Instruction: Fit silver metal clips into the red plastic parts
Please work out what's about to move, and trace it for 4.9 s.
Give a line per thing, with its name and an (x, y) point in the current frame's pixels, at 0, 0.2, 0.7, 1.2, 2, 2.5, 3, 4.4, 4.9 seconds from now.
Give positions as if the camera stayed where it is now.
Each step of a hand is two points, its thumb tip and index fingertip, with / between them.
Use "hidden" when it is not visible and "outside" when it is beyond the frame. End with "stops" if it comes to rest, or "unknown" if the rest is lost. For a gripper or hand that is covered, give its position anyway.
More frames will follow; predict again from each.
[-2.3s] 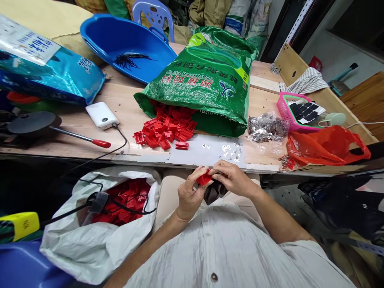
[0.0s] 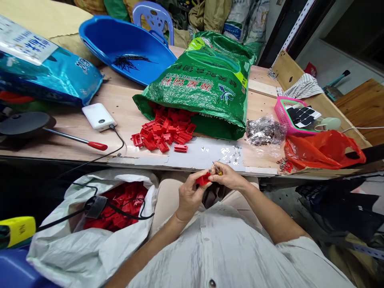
red plastic part: (203, 179) (195, 171) (189, 166) (190, 168) (199, 182) (189, 170) (186, 168) (192, 160) (193, 159)
small yellow-handled screwdriver: (218, 170) (215, 154) hidden hidden (214, 174) hidden hidden (206, 161) (201, 163)
left hand: (209, 183)/(206, 172) (201, 175)/(196, 166) (192, 170)/(185, 157) (193, 173)/(188, 162) (204, 189)/(200, 178) (191, 174)/(184, 164) (188, 172)/(182, 160) (197, 165)/(197, 155) (198, 164)/(198, 155)
right hand: (206, 178)/(214, 175) (208, 161)/(209, 159) (209, 150)/(208, 150) (205, 155)/(205, 152) (206, 184)/(209, 176) (206, 159)/(205, 156) (206, 151)/(205, 150) (206, 164)/(201, 161) (204, 165)/(200, 164)

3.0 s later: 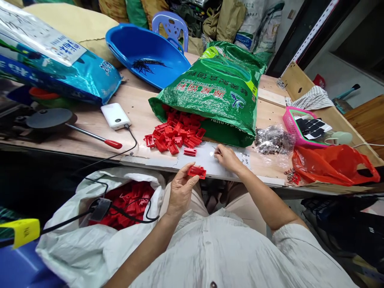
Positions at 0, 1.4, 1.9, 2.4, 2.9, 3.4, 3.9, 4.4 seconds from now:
red plastic part: (197, 172) (201, 164) (202, 163) (202, 163) (202, 172) (206, 178) (152, 184) hidden
left hand: (199, 176)/(193, 163) (206, 169)/(206, 159) (206, 168)/(207, 159) (207, 169)/(206, 161) (200, 168)/(198, 172) (202, 171)/(204, 174) (158, 179)/(154, 182) (170, 179)/(162, 167)
right hand: (215, 156)/(214, 155) (215, 169)/(210, 165) (212, 169)/(208, 168) (210, 170)/(207, 169) (213, 177)/(205, 165) (213, 174)/(205, 173) (207, 170)/(204, 163) (196, 153)/(196, 150)

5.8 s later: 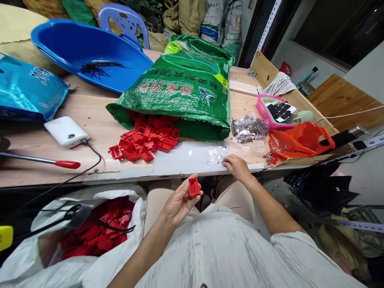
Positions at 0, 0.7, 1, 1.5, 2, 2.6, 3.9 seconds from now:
red plastic part: (194, 187) (192, 186) (191, 187) (193, 189) (191, 189) (197, 192) (172, 181)
small yellow-handled screwdriver: hidden (209, 176) (206, 180) (212, 177) (218, 174) (210, 180) hidden
left hand: (191, 181)/(196, 176) (195, 189)/(189, 180) (197, 192)/(190, 182) (200, 194)/(193, 187) (198, 193)/(190, 186) (205, 197)/(199, 190) (173, 182)/(167, 173)
right hand: (225, 163)/(223, 164) (207, 179)/(204, 179) (205, 183)/(200, 183) (202, 184)/(197, 187) (207, 179)/(204, 178) (200, 189)/(207, 184) (192, 152)/(191, 152)

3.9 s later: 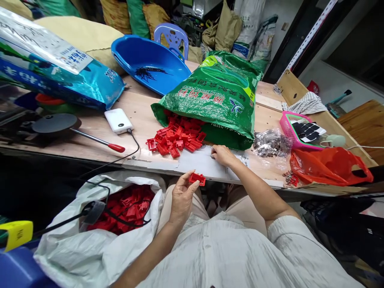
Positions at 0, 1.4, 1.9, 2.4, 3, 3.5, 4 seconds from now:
red plastic part: (197, 179) (205, 172) (203, 167) (203, 168) (203, 168) (197, 170) (198, 176)
small yellow-handled screwdriver: hidden (220, 169) (212, 171) (210, 171) (209, 172) (211, 170) hidden
left hand: (198, 181)/(193, 171) (209, 176)/(205, 163) (208, 173)/(208, 162) (208, 173)/(209, 163) (207, 173)/(209, 164) (205, 175)/(203, 166) (194, 170)/(196, 172)
right hand: (213, 156)/(212, 156) (218, 173)/(212, 167) (214, 173)/(210, 171) (213, 173)/(208, 172) (212, 174)/(207, 174) (212, 174)/(208, 171) (206, 179)/(199, 169)

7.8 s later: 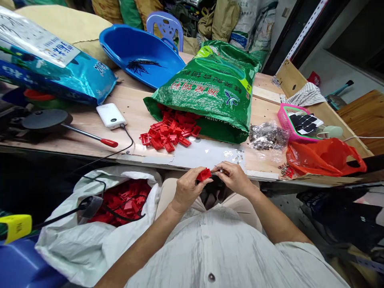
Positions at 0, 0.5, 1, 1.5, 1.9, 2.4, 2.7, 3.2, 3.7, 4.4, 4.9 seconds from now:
red plastic part: (204, 175) (205, 178) (204, 176) (209, 179) (208, 183) (196, 176) (188, 170) (188, 168) (193, 168) (200, 171) (198, 167)
small yellow-handled screwdriver: (217, 170) (219, 169) (222, 168) (221, 169) (220, 173) (212, 172) (212, 167) (212, 161) (213, 155) (212, 162) (214, 160)
left hand: (212, 180)/(207, 170) (211, 180)/(210, 171) (212, 180)/(208, 172) (214, 182)/(213, 175) (214, 185)/(213, 177) (200, 180)/(196, 172) (190, 172)/(185, 159) (192, 171)/(185, 158) (201, 171)/(196, 162) (204, 173)/(204, 164) (204, 171)/(199, 161)
right hand: (216, 173)/(212, 173) (213, 175)/(208, 176) (216, 171)/(212, 171) (214, 176)/(217, 174) (212, 180)/(215, 175) (202, 180)/(205, 174) (209, 151)/(207, 151) (209, 151)/(207, 149) (204, 158)/(206, 160) (204, 166)/(206, 164) (205, 164)/(207, 163)

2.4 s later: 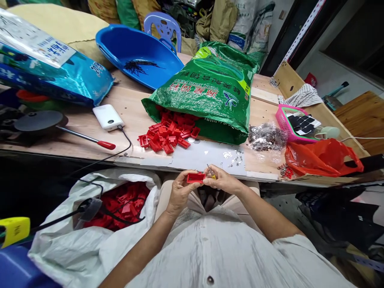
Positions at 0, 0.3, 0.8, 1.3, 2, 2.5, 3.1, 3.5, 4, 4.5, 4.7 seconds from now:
red plastic part: (196, 178) (188, 172) (188, 170) (193, 170) (200, 173) (197, 168) (196, 163) stops
small yellow-handled screwdriver: (212, 174) (212, 169) (212, 162) (212, 156) (212, 163) (214, 161) (209, 162) (207, 166) (204, 166) stops
left hand: (200, 182)/(196, 174) (189, 174)/(185, 160) (191, 173)/(185, 159) (201, 173)/(195, 164) (204, 174)/(204, 166) (204, 173)/(199, 163) (201, 167)/(200, 159) (201, 167)/(203, 156) (200, 166)/(202, 158) stops
right hand: (202, 182)/(205, 175) (209, 153)/(207, 152) (209, 152)/(207, 150) (203, 160)/(206, 161) (203, 168)/(206, 166) (205, 166)/(207, 165) (210, 164)/(204, 162) (208, 168)/(204, 167) (208, 168)/(202, 167) stops

